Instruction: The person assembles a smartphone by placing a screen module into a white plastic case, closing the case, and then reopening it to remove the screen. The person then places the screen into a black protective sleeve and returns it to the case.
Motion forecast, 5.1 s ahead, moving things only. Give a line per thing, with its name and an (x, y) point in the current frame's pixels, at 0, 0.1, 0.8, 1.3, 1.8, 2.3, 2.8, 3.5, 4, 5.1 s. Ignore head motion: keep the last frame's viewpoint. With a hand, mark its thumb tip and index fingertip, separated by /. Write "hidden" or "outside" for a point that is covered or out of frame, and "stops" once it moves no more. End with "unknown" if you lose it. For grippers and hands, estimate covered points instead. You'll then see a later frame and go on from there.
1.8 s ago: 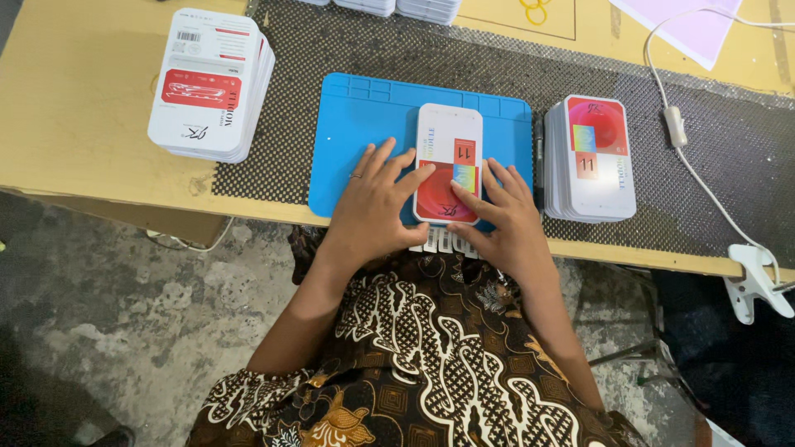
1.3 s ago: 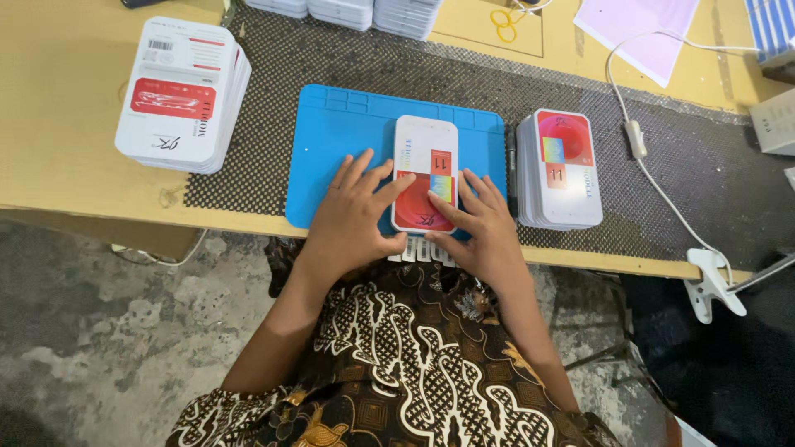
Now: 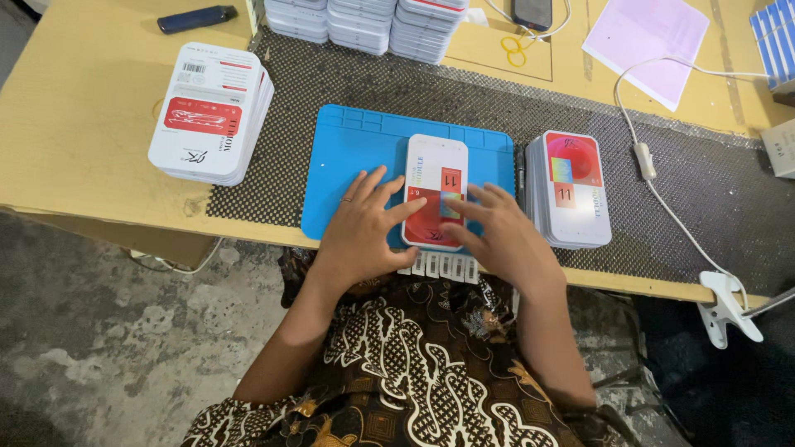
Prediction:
red and white printed case lid: (435, 192) (435, 194) (435, 194) (434, 191) (434, 191) (439, 187) (457, 188) (447, 168) (448, 170) (473, 193)
left hand: (413, 254)/(425, 202) (419, 252)/(425, 202) (418, 252)/(420, 204) (419, 249)/(423, 189) (418, 249)/(418, 179) (419, 256)/(421, 174) (437, 250)/(415, 175) (435, 249)/(416, 173) (444, 253)/(410, 164) (431, 243)/(406, 171)
right hand: (444, 228)/(442, 204) (437, 203)/(442, 170) (404, 141)/(421, 132) (405, 133)/(417, 130) (407, 132)/(413, 130) (410, 123)/(414, 134) (438, 110)/(455, 116) (487, 114)/(475, 101) (460, 146)/(466, 106) (472, 167)/(490, 133)

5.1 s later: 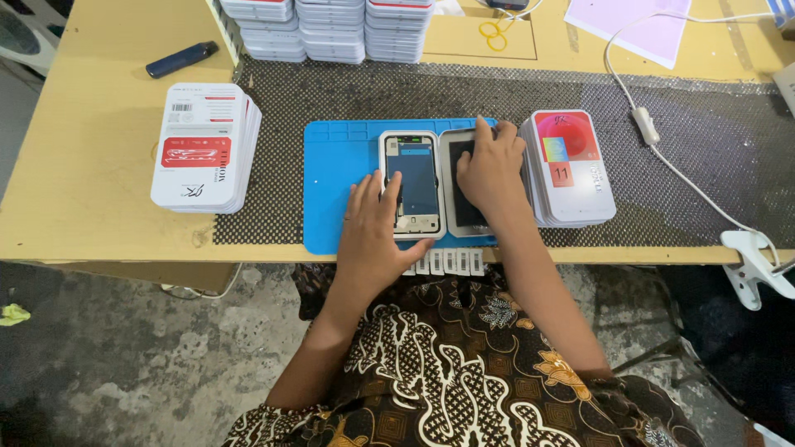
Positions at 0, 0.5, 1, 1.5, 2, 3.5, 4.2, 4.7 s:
smartphone screen module: (411, 185) (411, 185) (409, 185) (405, 179) (424, 167) (479, 138) (440, 183) (435, 186)
small white printed card: hidden hidden hidden hidden (392, 171) (411, 177) (399, 170) (399, 170)
left hand: (434, 239)/(399, 171) (431, 239)/(397, 174) (432, 238)/(398, 172) (433, 239)/(388, 167) (429, 211)/(416, 171) (433, 227)/(424, 213) (417, 208)/(424, 184) (413, 212)/(418, 182)
right hand: (468, 157)/(481, 121) (446, 139)/(436, 136) (438, 132)/(433, 136) (442, 110)/(434, 122) (458, 116)/(454, 107) (519, 108)/(526, 106) (474, 144)/(467, 125) (432, 198)/(430, 171)

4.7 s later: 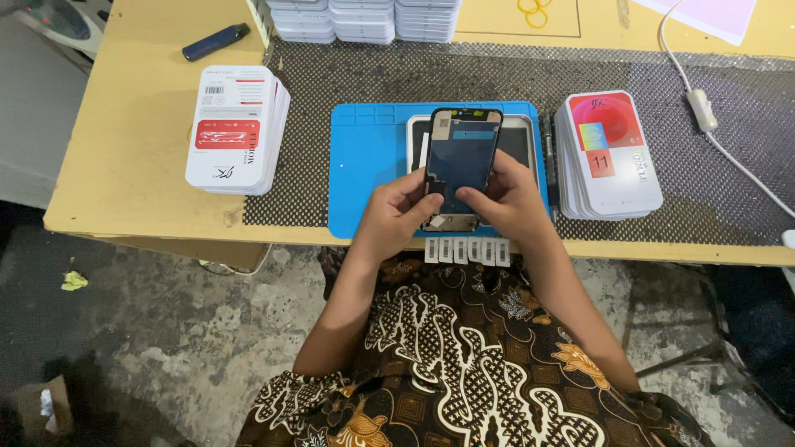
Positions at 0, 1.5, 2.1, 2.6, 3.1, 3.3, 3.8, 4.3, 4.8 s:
left hand: (438, 196)/(444, 165) (433, 196)/(441, 157) (436, 201)/(441, 158) (457, 205)/(444, 151) (419, 193)/(415, 151) (414, 192)/(410, 154) (413, 193)/(419, 157) (424, 194)/(436, 156) (434, 197)/(430, 153)
right hand: (458, 182)/(456, 154) (456, 184)/(459, 161) (459, 182)/(461, 158) (459, 183)/(459, 163) (461, 178)/(465, 162) (460, 178)/(462, 158) (462, 176)/(478, 122) (454, 186)/(498, 109) (455, 191)/(503, 108)

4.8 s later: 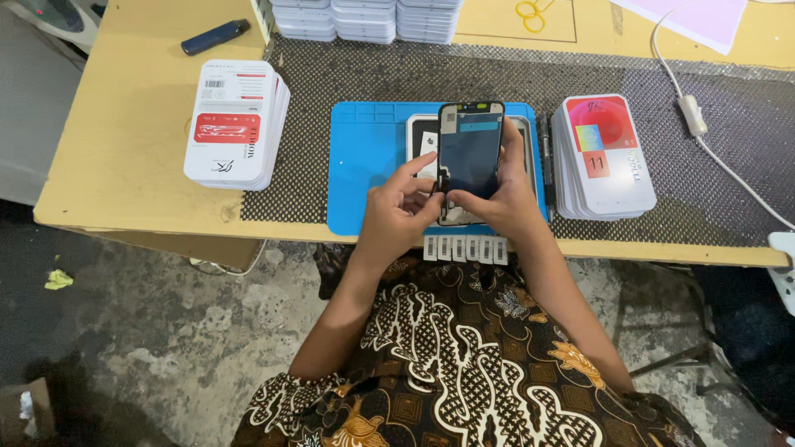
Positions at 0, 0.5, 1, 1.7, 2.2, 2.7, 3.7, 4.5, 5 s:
smartphone screen module: (470, 163) (471, 164) (467, 163) (466, 162) (465, 163) (467, 162) (450, 139) stops
left hand: (435, 196)/(432, 153) (423, 192)/(438, 155) (436, 193)/(431, 156) (436, 191)/(432, 157) (438, 191)/(433, 158) (437, 193)/(431, 151) (436, 201)/(415, 136) (427, 205)/(416, 142) (423, 191)/(426, 146)
right hand: (456, 191)/(504, 110) (455, 191)/(503, 112) (456, 185)/(497, 115) (451, 187)/(493, 116) (450, 188)/(492, 117) (453, 185)/(493, 114) (448, 201)/(450, 147) (464, 204)/(448, 177) (472, 191)/(454, 177)

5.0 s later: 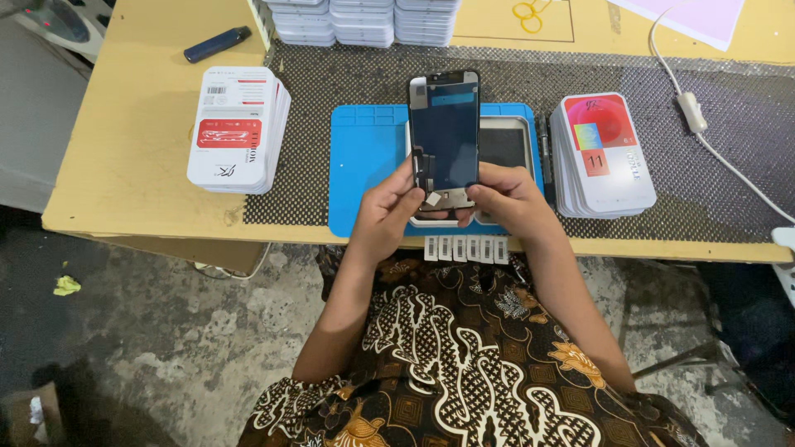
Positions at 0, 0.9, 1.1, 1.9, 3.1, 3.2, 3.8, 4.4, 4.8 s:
smartphone screen module: (445, 140) (438, 168) (445, 180) (445, 192) (444, 209) (444, 211) (446, 217) (482, 157) (485, 150)
left hand: (422, 192)/(425, 147) (403, 183)/(415, 189) (411, 187)/(416, 202) (411, 179)/(416, 210) (415, 195)/(430, 160) (417, 195)/(429, 157) (417, 204)/(428, 159) (423, 216)/(454, 175) (432, 193)/(452, 188)
right hand: (471, 191)/(453, 177) (464, 192)/(465, 211) (471, 188)/(459, 194) (475, 187)/(476, 213) (476, 193)/(469, 146) (477, 194)/(469, 147) (475, 199)/(462, 158) (517, 159)/(546, 121) (527, 157)/(560, 111)

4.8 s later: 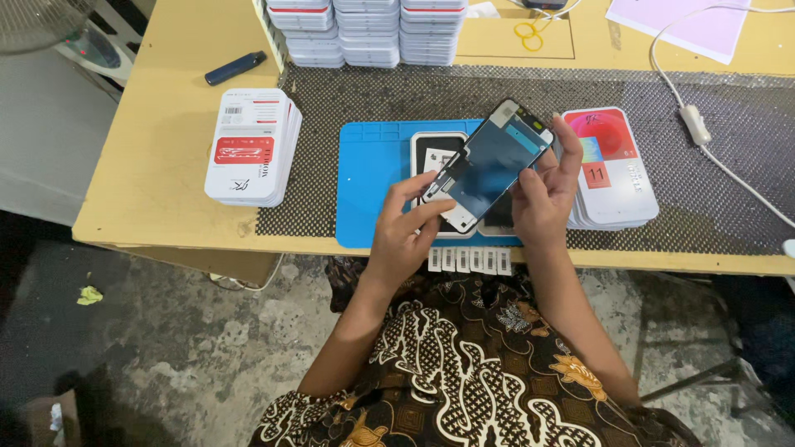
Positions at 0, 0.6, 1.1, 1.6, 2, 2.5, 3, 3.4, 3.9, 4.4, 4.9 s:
smartphone screen module: (487, 166) (453, 152) (463, 168) (465, 176) (450, 174) (451, 168) (457, 173) (456, 174) (453, 168) (450, 167) (445, 162)
clear protective film: hidden (453, 152) (463, 168) (465, 176) (461, 171) (458, 192) (467, 196) (467, 199) (466, 198) (463, 205) (460, 206)
left hand: (436, 208)/(455, 203) (409, 194)/(417, 177) (412, 204)/(420, 190) (417, 202)/(431, 185) (415, 198)/(427, 177) (407, 200)/(419, 177) (407, 198)/(416, 167) (409, 204)/(409, 164) (408, 202)/(405, 162) (405, 202)/(402, 162) (402, 200)/(397, 160)
right hand: (529, 173)/(560, 129) (526, 160)/(537, 136) (532, 151)/(547, 134) (531, 149)/(554, 148) (492, 168)/(512, 171) (525, 188)/(546, 199) (529, 190)/(554, 194) (531, 188)/(555, 191) (531, 189)/(556, 189) (525, 204)/(548, 203) (517, 215)/(538, 212)

